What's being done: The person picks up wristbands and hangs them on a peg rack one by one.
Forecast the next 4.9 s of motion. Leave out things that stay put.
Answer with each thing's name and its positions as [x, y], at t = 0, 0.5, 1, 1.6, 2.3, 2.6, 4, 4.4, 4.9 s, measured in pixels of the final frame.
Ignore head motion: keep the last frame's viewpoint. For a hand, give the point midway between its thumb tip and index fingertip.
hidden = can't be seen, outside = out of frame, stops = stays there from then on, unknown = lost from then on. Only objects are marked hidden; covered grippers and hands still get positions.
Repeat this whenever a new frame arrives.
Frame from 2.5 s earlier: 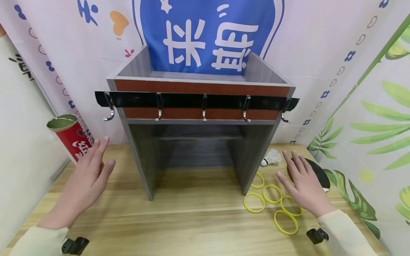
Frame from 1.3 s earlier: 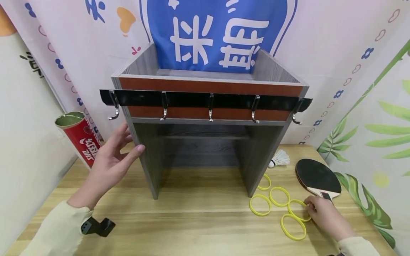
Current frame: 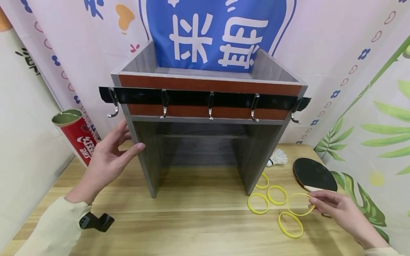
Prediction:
yellow wristband: [300, 204] [254, 211] [197, 189] [131, 157] [113, 125] [114, 129] [118, 129] stops
left hand: [131, 130] [131, 130] [132, 130] [130, 133] [132, 133] [131, 134] [136, 137] stops
right hand: [304, 198] [259, 202] [205, 180] [147, 148] [129, 128] [129, 134] [261, 199] [295, 215] [293, 221]

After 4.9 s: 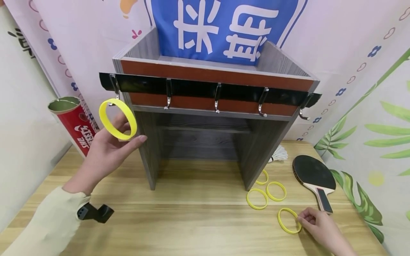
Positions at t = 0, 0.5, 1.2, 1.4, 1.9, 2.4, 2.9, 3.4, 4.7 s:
yellow wristband: [290, 220] [294, 221] [281, 215] [260, 204] [213, 176] [176, 139] [163, 120] [164, 121] [168, 122]
right hand: [291, 217] [296, 215] [283, 207] [264, 197] [220, 170] [188, 137] [176, 123] [172, 133] [287, 187]

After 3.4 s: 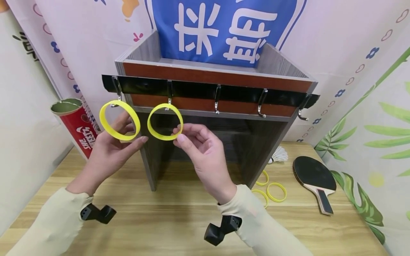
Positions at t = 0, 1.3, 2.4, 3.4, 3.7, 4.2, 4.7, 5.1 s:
yellow wristband: [277, 192] [277, 192] [278, 193] [292, 191] [278, 193] [237, 179] [223, 144] [215, 124]
right hand: [173, 134] [287, 188] [282, 192] [292, 187] [279, 186] [244, 170] [232, 140] [224, 124]

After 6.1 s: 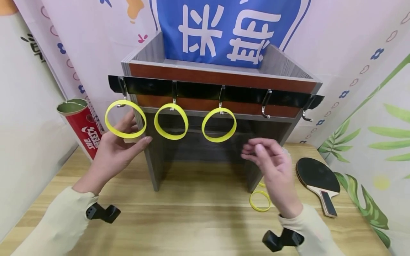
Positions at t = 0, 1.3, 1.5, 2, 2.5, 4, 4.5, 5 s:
yellow wristband: [262, 182] [265, 179] [265, 179] [269, 179] [277, 177] [268, 144] [260, 127] [255, 127]
right hand: [248, 144] [265, 180] [265, 181] [271, 176] [278, 174] [276, 144] [270, 127] [262, 128]

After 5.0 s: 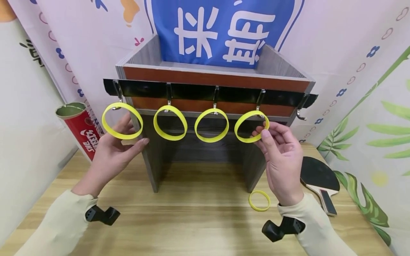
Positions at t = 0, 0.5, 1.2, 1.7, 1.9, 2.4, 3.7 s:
yellow wristband: [259, 201] [259, 201] [259, 201] [261, 200] [261, 200] [267, 203] [302, 153]
right hand: [257, 128] [262, 136] [274, 176] [263, 198] [263, 199] [268, 197] [309, 148]

